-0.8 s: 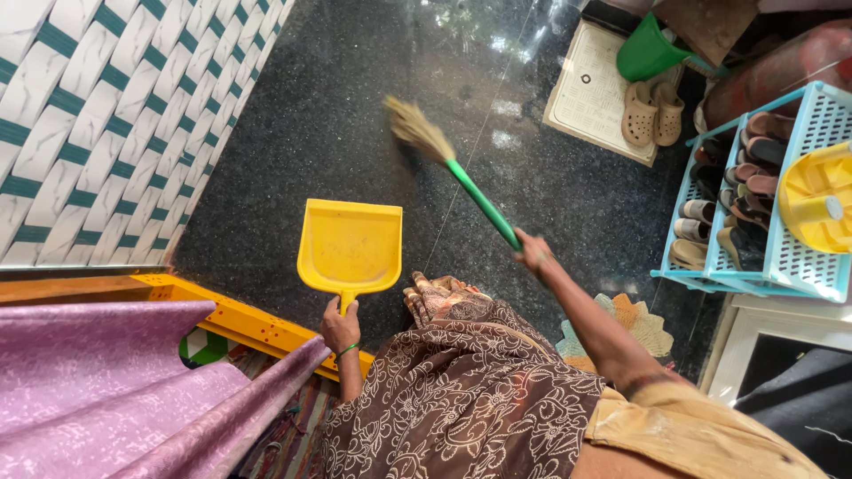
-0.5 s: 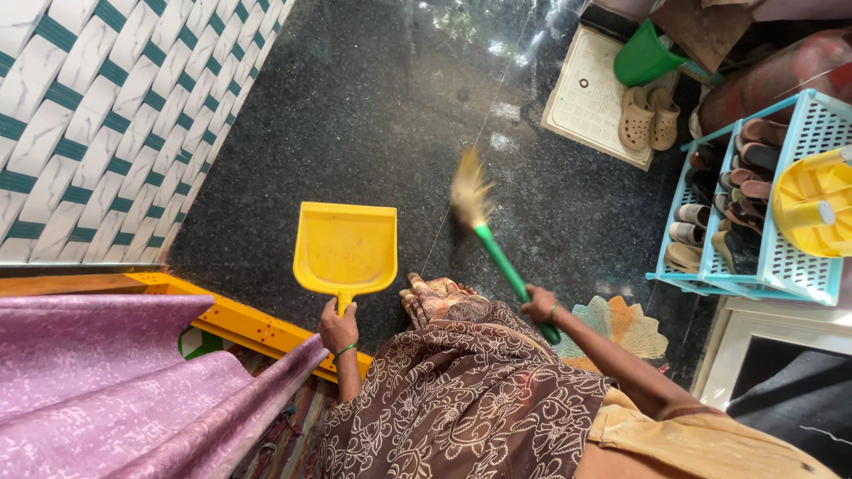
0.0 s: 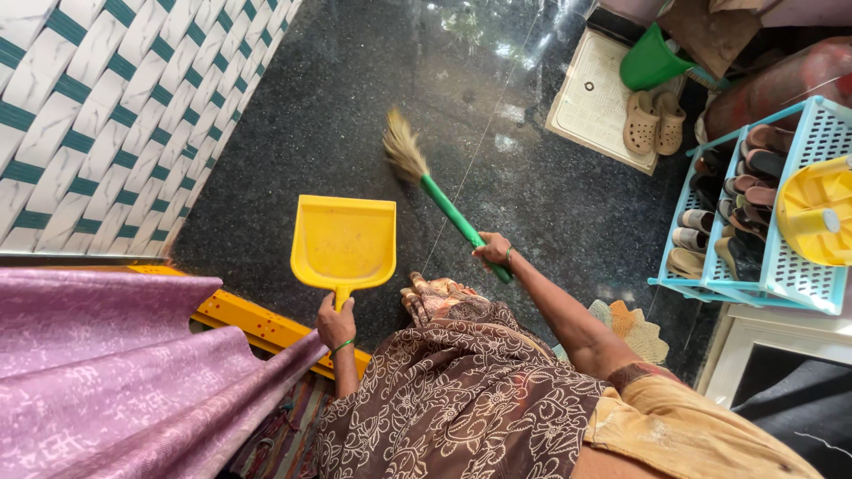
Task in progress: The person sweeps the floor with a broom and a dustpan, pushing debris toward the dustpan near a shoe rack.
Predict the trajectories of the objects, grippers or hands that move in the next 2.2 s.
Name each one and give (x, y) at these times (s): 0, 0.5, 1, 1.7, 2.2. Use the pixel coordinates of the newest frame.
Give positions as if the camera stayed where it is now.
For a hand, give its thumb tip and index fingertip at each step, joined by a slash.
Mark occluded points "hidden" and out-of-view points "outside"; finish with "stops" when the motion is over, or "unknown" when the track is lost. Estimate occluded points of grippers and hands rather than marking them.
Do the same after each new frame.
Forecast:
grass broom with green handle: (435, 192) (457, 263) (441, 189) (390, 243) (336, 195)
yellow plastic dustpan: (343, 246) (335, 252) (335, 250) (328, 250) (317, 255)
left hand: (351, 298)/(335, 293) (345, 302)/(328, 297) (343, 301)/(327, 296) (339, 300)/(324, 295) (330, 307)/(323, 298)
right hand: (468, 252)/(466, 244) (546, 315)/(529, 292) (491, 255)/(492, 224) (463, 279)/(458, 273) (402, 235)/(392, 227)

